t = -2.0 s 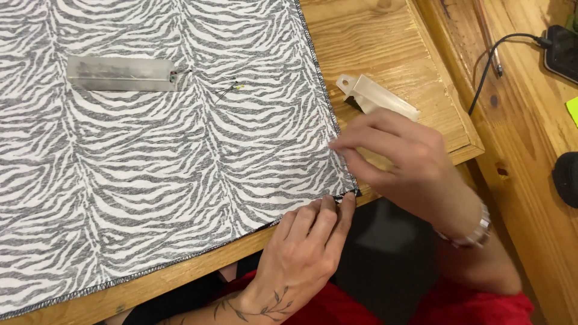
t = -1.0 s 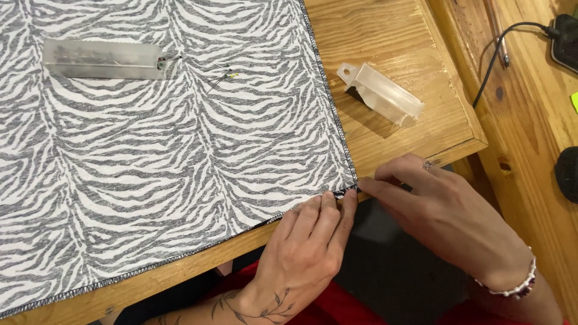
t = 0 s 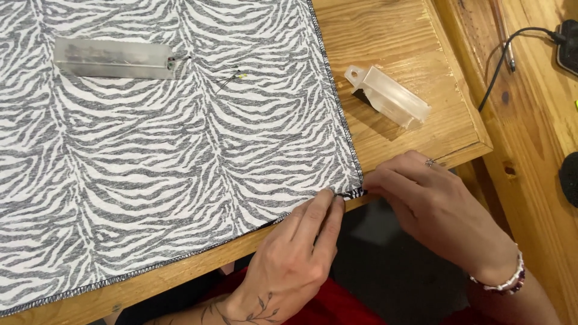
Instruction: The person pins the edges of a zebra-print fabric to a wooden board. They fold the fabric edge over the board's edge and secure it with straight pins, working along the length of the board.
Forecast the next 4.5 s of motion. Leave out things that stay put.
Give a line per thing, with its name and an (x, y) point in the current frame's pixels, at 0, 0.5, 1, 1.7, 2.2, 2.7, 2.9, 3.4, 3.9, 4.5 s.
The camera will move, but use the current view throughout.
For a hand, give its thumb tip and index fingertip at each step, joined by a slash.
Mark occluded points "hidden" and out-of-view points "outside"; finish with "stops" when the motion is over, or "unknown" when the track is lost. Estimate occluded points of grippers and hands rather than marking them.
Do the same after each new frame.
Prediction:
zebra-print fabric: (158, 126) (154, 129) (150, 127) (139, 133) (134, 138) (87, 130) (74, 135) (95, 140) (98, 142) (99, 146)
straight pin: (359, 191) (344, 193) (344, 194) (344, 194) hidden hidden hidden hidden hidden hidden
straight pin: hidden hidden hidden hidden hidden hidden hidden (245, 57) (279, 217) (276, 218)
left hand: (327, 219)/(339, 198) (328, 225)/(338, 197) (326, 219)/(347, 195) (256, 225)/(268, 218) (253, 232)/(270, 221) (251, 242)/(267, 223) (245, 241)/(264, 224) (241, 237)/(265, 222) (243, 237)/(262, 222) (236, 245)/(247, 229)
right hand: (382, 187)/(368, 186) (359, 186)/(354, 189) (391, 182)/(378, 183) (351, 221)/(325, 204) (311, 253)/(292, 217) (328, 211)/(324, 183) (261, 116)/(260, 95) (256, 70)/(249, 65) (291, 220)/(286, 217) (287, 220)/(288, 220)

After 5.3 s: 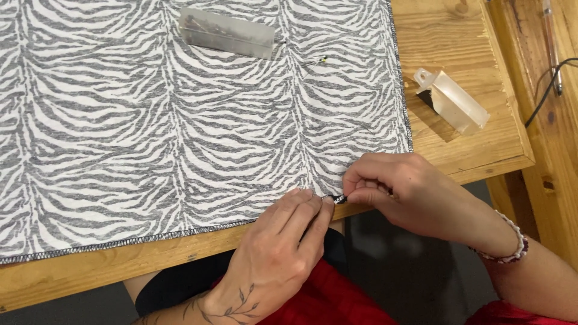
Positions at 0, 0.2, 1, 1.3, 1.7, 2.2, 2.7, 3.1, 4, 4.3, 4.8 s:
zebra-print fabric: (199, 113) (195, 114) (175, 115) (172, 120) (161, 122) (145, 121) (137, 109) (133, 117) (136, 126) (135, 129) (134, 132)
straight pin: (313, 63) (313, 63) (313, 63) (313, 63) (313, 63) (313, 63) (309, 68) (270, 191) (277, 204) stops
left hand: (320, 222)/(330, 200) (320, 225)/(329, 201) (266, 213)/(281, 212) (251, 213)/(262, 214) (240, 219)/(250, 216) (235, 222)/(250, 218) (242, 225)/(249, 226) (255, 231)/(248, 220) (235, 233)/(236, 224) (232, 228)/(236, 224) (226, 223)/(224, 227)
right hand: (348, 192)/(355, 198) (340, 199)/(348, 200) (341, 223)/(311, 211) (325, 229)/(301, 210) (321, 218)/(280, 210) (320, 72)/(315, 53) (313, 77)/(309, 67) (286, 199)/(270, 189) (296, 212)/(289, 216) (291, 206)/(285, 213) (283, 206)/(295, 212)

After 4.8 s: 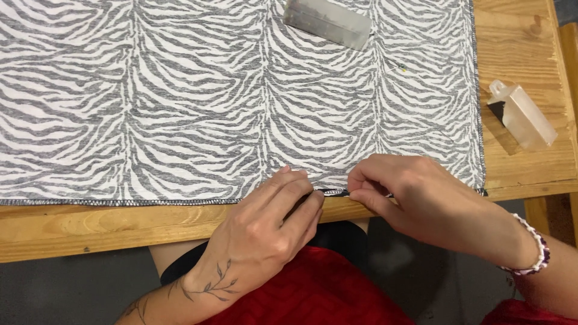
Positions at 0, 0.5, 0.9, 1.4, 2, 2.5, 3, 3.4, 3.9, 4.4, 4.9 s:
zebra-print fabric: (235, 99) (223, 99) (221, 96) (204, 95) (201, 97) (198, 91) (180, 53) (183, 31) (147, 38) (135, 7) (127, 44)
yellow-headed straight pin: (400, 69) (400, 69) (400, 69) (400, 69) (400, 69) (400, 69) (393, 71) (388, 73) (384, 57) (338, 71) (287, 86)
left hand: (318, 197)/(316, 200) (320, 205)/(314, 201) (306, 207)/(305, 195) (257, 194)/(266, 198) (212, 193)/(225, 194) (250, 232)/(256, 192) (257, 215)/(260, 194) (259, 220)/(259, 191) (258, 221)/(257, 194) stops
right hand: (355, 192)/(366, 199) (346, 192)/(348, 193) (341, 196)/(358, 189) (319, 223)/(291, 207) (304, 217)/(271, 197) (314, 209)/(280, 187) (389, 70)/(397, 67) (394, 66)/(395, 72) (387, 56)/(387, 58) (368, 35)/(370, 40) (285, 111)/(283, 113)

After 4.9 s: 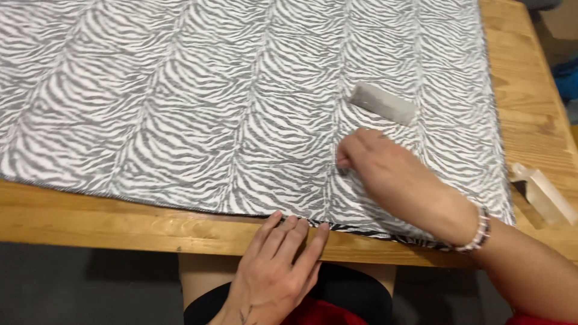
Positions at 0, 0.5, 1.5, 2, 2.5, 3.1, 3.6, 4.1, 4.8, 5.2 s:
zebra-print fabric: (257, 108) (262, 122) (262, 134) (264, 135) (263, 134) (228, 126) (217, 125) (209, 123) (231, 120) (235, 99)
yellow-headed straight pin: (353, 147) (311, 154) (291, 162) stops
straight pin: hidden (311, 157) (318, 227) (314, 226) (305, 226) hidden hidden hidden hidden hidden
left hand: (320, 252)/(325, 225) (314, 250)/(320, 230) (303, 248)/(299, 231) (309, 251)/(287, 218) (310, 253)/(291, 219) (212, 206)/(214, 194) (204, 194)/(213, 191) (200, 206)/(210, 197) (245, 254)/(236, 213) (229, 236)/(237, 214)
right hand: (350, 166)/(347, 167) (318, 160)/(311, 153) (336, 234)/(334, 240) (320, 224)/(327, 237) (310, 233)/(319, 221) (324, 235)/(339, 236) (253, 252)/(247, 223) (229, 259)/(241, 217) (295, 211)/(289, 193) (300, 167)/(308, 171)

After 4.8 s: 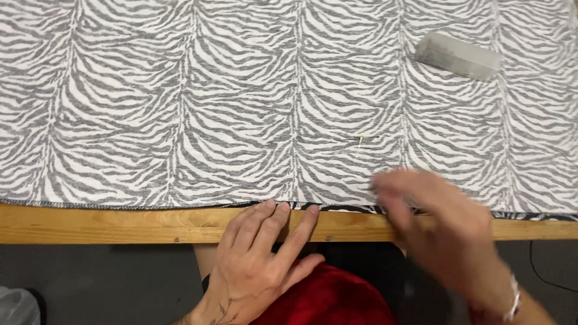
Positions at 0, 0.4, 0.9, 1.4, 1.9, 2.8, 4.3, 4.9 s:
zebra-print fabric: (289, 104) (291, 78) (284, 94) (268, 97) (269, 96) (268, 100) (205, 85) (206, 87)
dark-headed straight pin: (368, 138) (361, 141) (367, 154) (322, 206) (317, 207) (305, 208) hidden hidden
left hand: (326, 250)/(314, 210) (306, 233)/(314, 212) (307, 233)/(312, 209) (301, 234)/(299, 208) (302, 233)/(291, 209) (301, 238)/(294, 208) (178, 203)/(176, 198) (190, 214)/(191, 207)
right hand: (379, 202)/(373, 184) (369, 147)/(377, 150) (376, 164)/(370, 155) (334, 215)/(332, 213) (329, 209)/(340, 219) (312, 212)/(318, 195) (218, 269)/(219, 206) (214, 262)/(218, 211)

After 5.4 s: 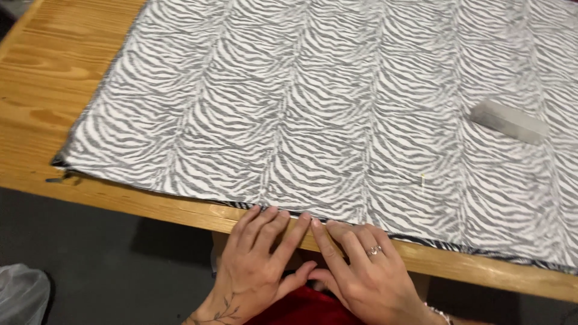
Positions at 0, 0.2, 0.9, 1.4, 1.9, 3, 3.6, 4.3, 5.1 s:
zebra-print fabric: (334, 117) (337, 118) (342, 96) (320, 121) (313, 120) (305, 122) (308, 124) (288, 115) (250, 94)
yellow-headed straight pin: (423, 182) (423, 182) (430, 176) (308, 231) (307, 219) (298, 219) (297, 220) hidden hidden
left hand: (314, 258)/(308, 218) (310, 248)/(311, 216) (303, 243)/(306, 217) (299, 249)/(291, 218) (286, 244)/(279, 216) (286, 249)/(277, 217) (277, 245)/(271, 217) (235, 238)/(233, 209) (198, 201)/(195, 197)
right hand: (306, 274)/(313, 224) (376, 251)/(370, 225) (434, 185)/(432, 194) (318, 237)/(315, 235) (321, 227)/(319, 230) (306, 220)/(309, 227) (306, 223)/(316, 219) (238, 253)/(239, 219) (205, 258)/(216, 202)

